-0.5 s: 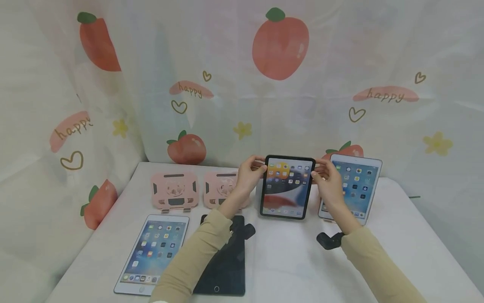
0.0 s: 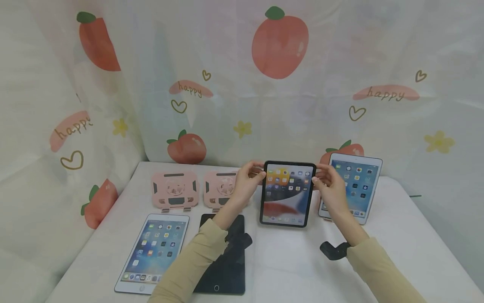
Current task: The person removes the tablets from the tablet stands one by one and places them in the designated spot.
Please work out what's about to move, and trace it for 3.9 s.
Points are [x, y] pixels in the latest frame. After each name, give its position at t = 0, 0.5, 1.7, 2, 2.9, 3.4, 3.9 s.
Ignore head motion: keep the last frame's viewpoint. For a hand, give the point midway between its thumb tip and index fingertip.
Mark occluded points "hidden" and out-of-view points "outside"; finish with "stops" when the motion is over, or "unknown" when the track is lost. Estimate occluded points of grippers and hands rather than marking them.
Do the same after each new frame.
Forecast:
black-bezel tablet with colorful screen: [287, 194] [287, 203] [284, 235] [284, 241] [282, 248] [282, 252] [282, 255]
left hand: [274, 169] [272, 177] [267, 201] [267, 207] [266, 214] [266, 218] [266, 220]
right hand: [322, 171] [322, 178] [319, 203] [317, 210] [312, 217] [311, 222] [311, 226]

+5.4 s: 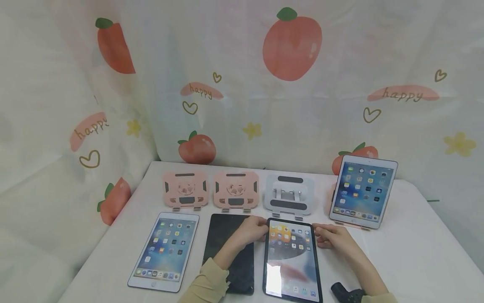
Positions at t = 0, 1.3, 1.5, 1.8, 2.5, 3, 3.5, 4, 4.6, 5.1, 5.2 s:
left hand: [277, 226] [314, 217] [320, 213] [325, 204] [337, 184] [340, 171] [349, 165] [351, 164] [352, 165] stops
right hand: [323, 226] [358, 217] [367, 216] [382, 209] [401, 189] [407, 176] unknown

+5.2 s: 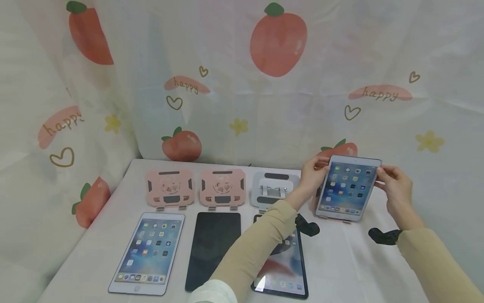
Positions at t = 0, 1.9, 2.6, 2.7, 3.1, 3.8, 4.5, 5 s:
white tablet with blue screen: [349, 189] [356, 222] [358, 246] [358, 249] [356, 255] [354, 260] [352, 263] [351, 263]
left hand: [337, 163] [338, 192] [337, 211] [336, 214] [332, 221] [329, 226] [328, 230] [329, 234]
right hand: [384, 166] [386, 192] unknown

